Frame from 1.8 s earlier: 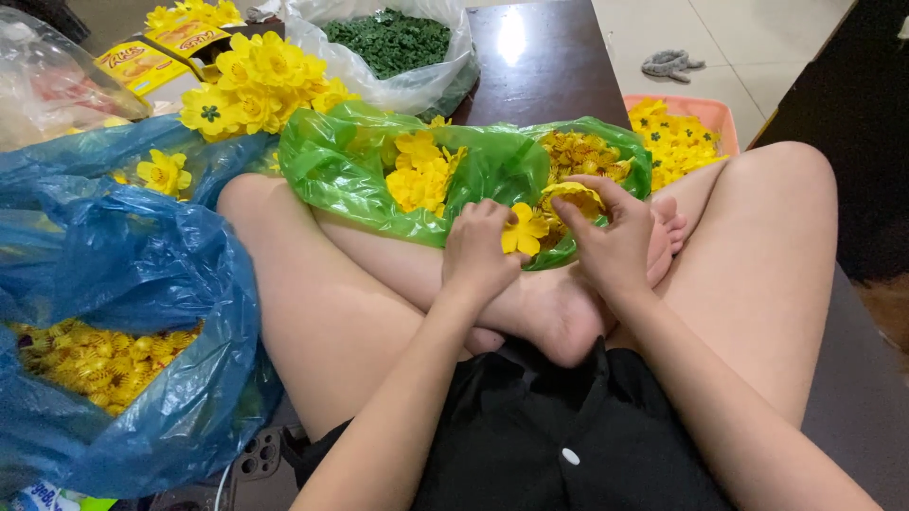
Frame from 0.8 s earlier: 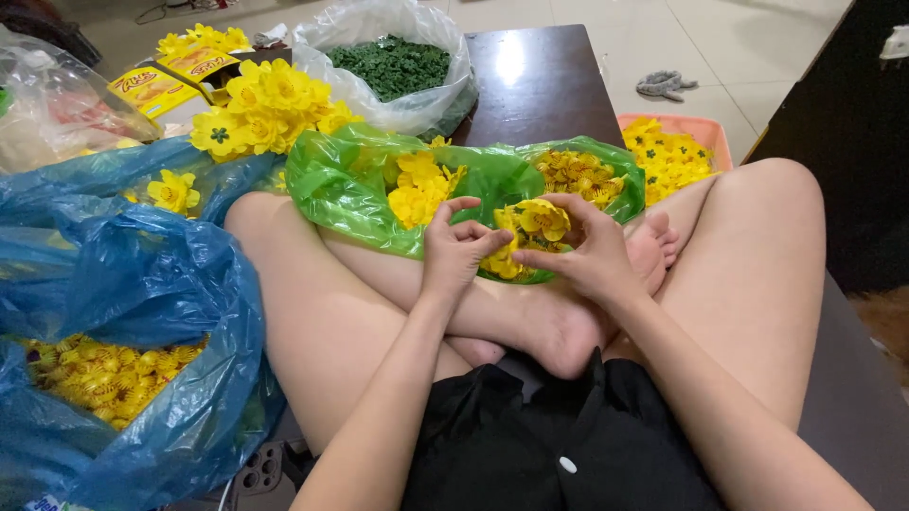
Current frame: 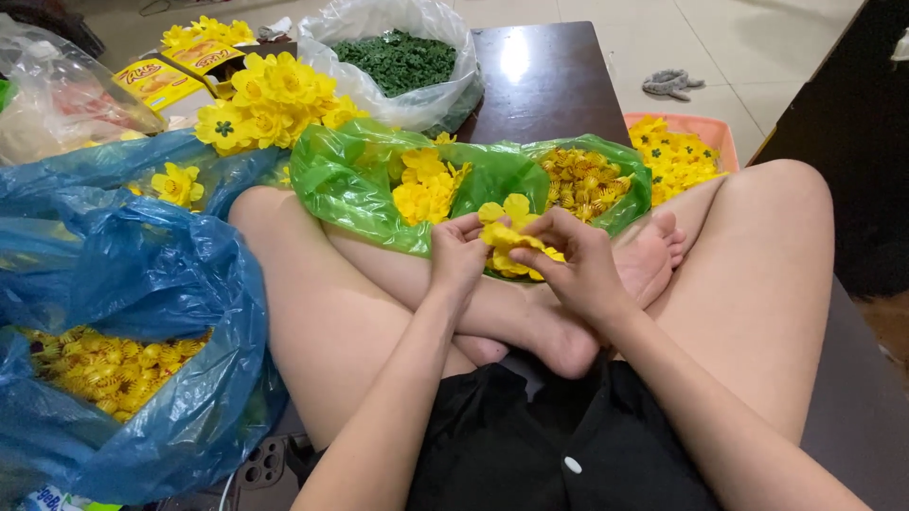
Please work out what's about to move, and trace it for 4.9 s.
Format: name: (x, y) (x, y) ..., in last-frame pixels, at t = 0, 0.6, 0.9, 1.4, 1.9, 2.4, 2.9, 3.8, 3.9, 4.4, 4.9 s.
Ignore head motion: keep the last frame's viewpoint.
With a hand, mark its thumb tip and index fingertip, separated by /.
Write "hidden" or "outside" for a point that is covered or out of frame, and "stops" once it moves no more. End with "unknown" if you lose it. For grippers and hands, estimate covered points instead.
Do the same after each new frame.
yellow artificial flower: (517, 234) (524, 236) (526, 235) (527, 233) (512, 226) (530, 230) (537, 241) (536, 235) (535, 236) (531, 246) (531, 246)
left hand: (508, 221)/(501, 217) (513, 231)/(510, 227) (512, 234)/(511, 230) (501, 218)/(510, 231) (514, 224)/(511, 222) (527, 227)/(527, 224) (535, 241)/(525, 225) (533, 234)/(524, 238) (533, 234)/(524, 239) (520, 248)/(514, 246) (518, 260)/(510, 249)
right hand: (510, 257)/(521, 235) (517, 254)/(527, 239) (517, 254)/(532, 238) (521, 243)/(549, 222) (541, 237)/(538, 223) (538, 243)/(535, 227) (547, 252)/(544, 234) (549, 239)/(551, 224) (547, 240)/(548, 224) (536, 245)/(538, 234) (539, 244)/(541, 237)

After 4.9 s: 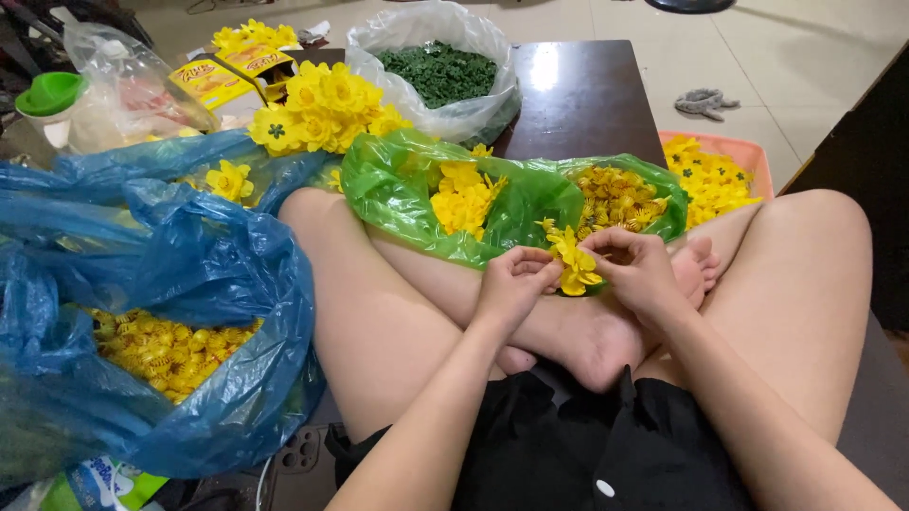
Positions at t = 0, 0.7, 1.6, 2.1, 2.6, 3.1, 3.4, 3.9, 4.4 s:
yellow artificial flower: (571, 258) (533, 230) (526, 228) (483, 220) (491, 221) (502, 229) (507, 233) (506, 230) (507, 223)
left hand: (558, 270)/(549, 259) (530, 240)/(522, 226) (524, 242)/(518, 226) (463, 227)/(475, 212) (470, 229)/(482, 213) (479, 237)/(494, 218) (483, 237)/(504, 229) (485, 235)/(501, 225) (497, 240)/(504, 217)
right hand: (580, 257)/(582, 250) (610, 220)/(615, 206) (532, 244)/(511, 209) (557, 224)/(540, 216) (554, 214)/(545, 195) (523, 194)/(548, 192) (506, 133)/(499, 109) (551, 238)/(548, 231) (548, 208)/(543, 209)

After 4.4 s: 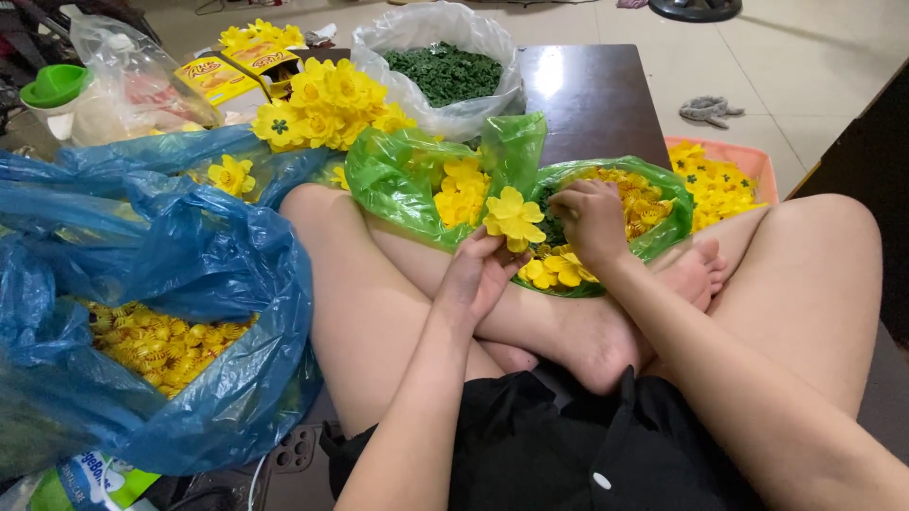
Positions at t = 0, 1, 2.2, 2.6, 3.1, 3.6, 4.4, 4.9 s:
yellow artificial flower: (513, 219) (573, 247) (574, 246) (572, 249) (579, 254) (572, 242) stops
left hand: (503, 236)/(510, 212) (561, 242)/(555, 233) (570, 251)/(558, 242) (560, 249)/(550, 242) (569, 242)/(560, 269) (553, 230)/(560, 257) (572, 244)/(546, 229) (556, 247)/(550, 248)
right hand: (554, 204)/(548, 205) (578, 215)/(573, 204) (590, 239)/(571, 214) (582, 247)/(576, 234) (578, 266)/(573, 242) (575, 256)/(571, 230) (579, 239)/(574, 229) (575, 244)/(574, 235)

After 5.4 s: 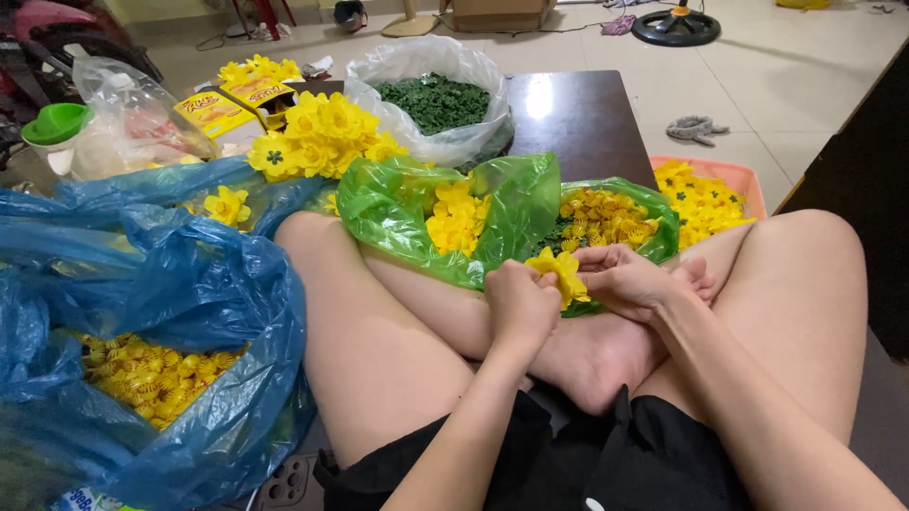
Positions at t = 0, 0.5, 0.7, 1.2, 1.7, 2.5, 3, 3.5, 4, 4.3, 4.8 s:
yellow artificial flower: (558, 275) (556, 263) (555, 266) (560, 269) (560, 276) (566, 272) (560, 247) (574, 261) (572, 259) (570, 263) (568, 266)
left hand: (549, 277)/(541, 299) (549, 269)/(550, 268) (537, 270)/(544, 270) (544, 274)/(542, 276) (547, 279)/(543, 291) (551, 285)/(542, 282) (547, 251)/(543, 265) (536, 241)/(534, 248) (540, 245)/(540, 253) (538, 250)/(538, 257) (539, 270)/(537, 269)
right hand: (570, 283)/(562, 266) (569, 261)/(565, 252) (571, 265)/(566, 257) (571, 269)/(562, 269) (574, 272)/(569, 275) (578, 290)/(565, 266) (560, 278)/(560, 247) (567, 269)/(565, 248) (570, 260)/(569, 251) (565, 267)/(566, 254) (567, 267)/(565, 253)

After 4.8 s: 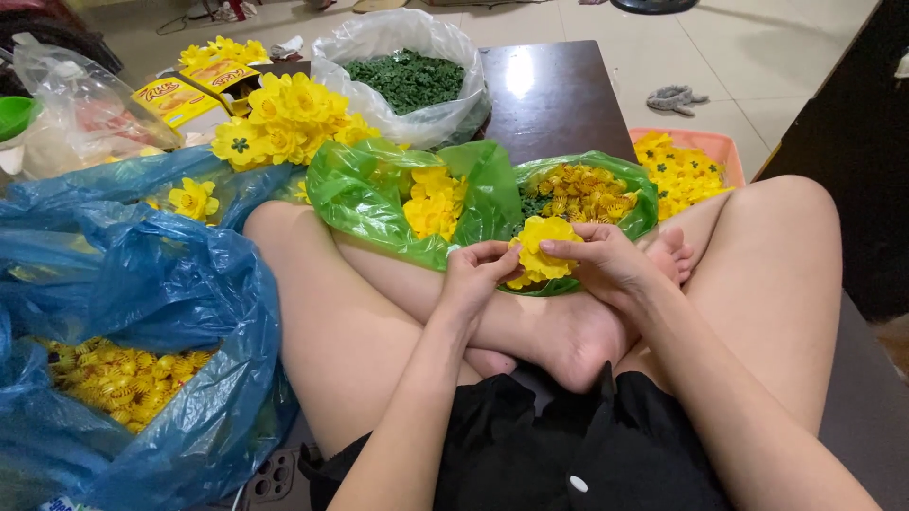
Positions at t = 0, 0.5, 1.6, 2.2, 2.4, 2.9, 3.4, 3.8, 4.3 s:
yellow artificial flower: (545, 247) (550, 247) (521, 236) (470, 211) (451, 199) hidden hidden hidden hidden
left hand: (517, 251)/(515, 250) (525, 251)/(517, 247) (487, 241)/(487, 240) (442, 232)/(433, 228) (438, 214)/(433, 212) (365, 131)/(357, 126) (493, 258)/(491, 221) (476, 258)/(492, 235) (513, 274)/(507, 262)
right hand: (544, 248)/(542, 233) (551, 243)/(560, 241) (568, 224)/(556, 229) (563, 230)/(552, 231) (562, 230)/(551, 231) (557, 236)/(550, 233) (548, 215)/(536, 209) (551, 203)/(554, 199) (571, 214)/(578, 198)

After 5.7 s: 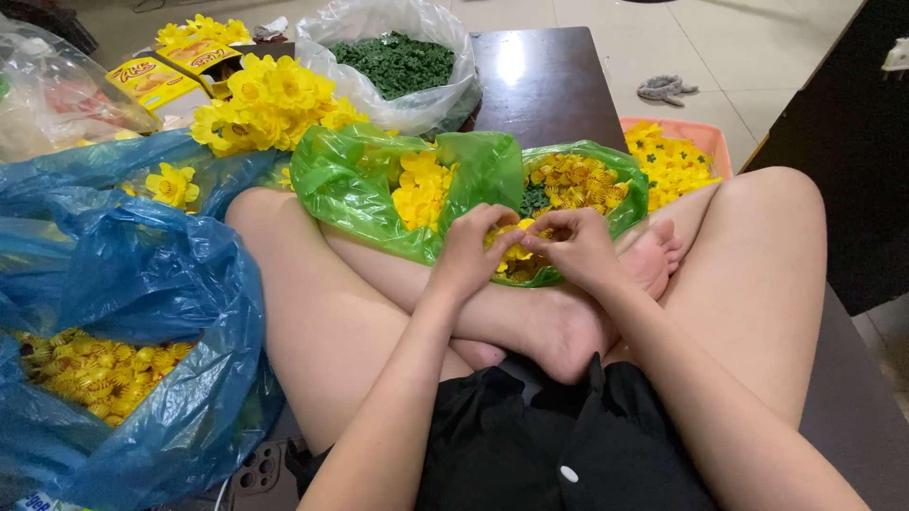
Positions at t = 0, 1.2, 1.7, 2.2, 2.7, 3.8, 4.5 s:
small yellow flower with stamen: (520, 233) (525, 223) (555, 206) (523, 228) (522, 227) (549, 209) (543, 209)
yellow fabric petal layer: hidden hidden hidden hidden hidden (534, 241) (511, 228)
left hand: (519, 233)/(516, 226) (527, 222)/(521, 224) (507, 214)/(503, 215) (504, 213)/(507, 213) (510, 215)/(515, 214) (527, 271)/(520, 259) (498, 216)/(492, 220)
right hand: (522, 242)/(526, 237) (528, 226)/(532, 227) (550, 213)/(546, 185) (512, 246)/(516, 225) (514, 238)/(520, 220) (539, 206)/(543, 198) (527, 212)/(535, 203)

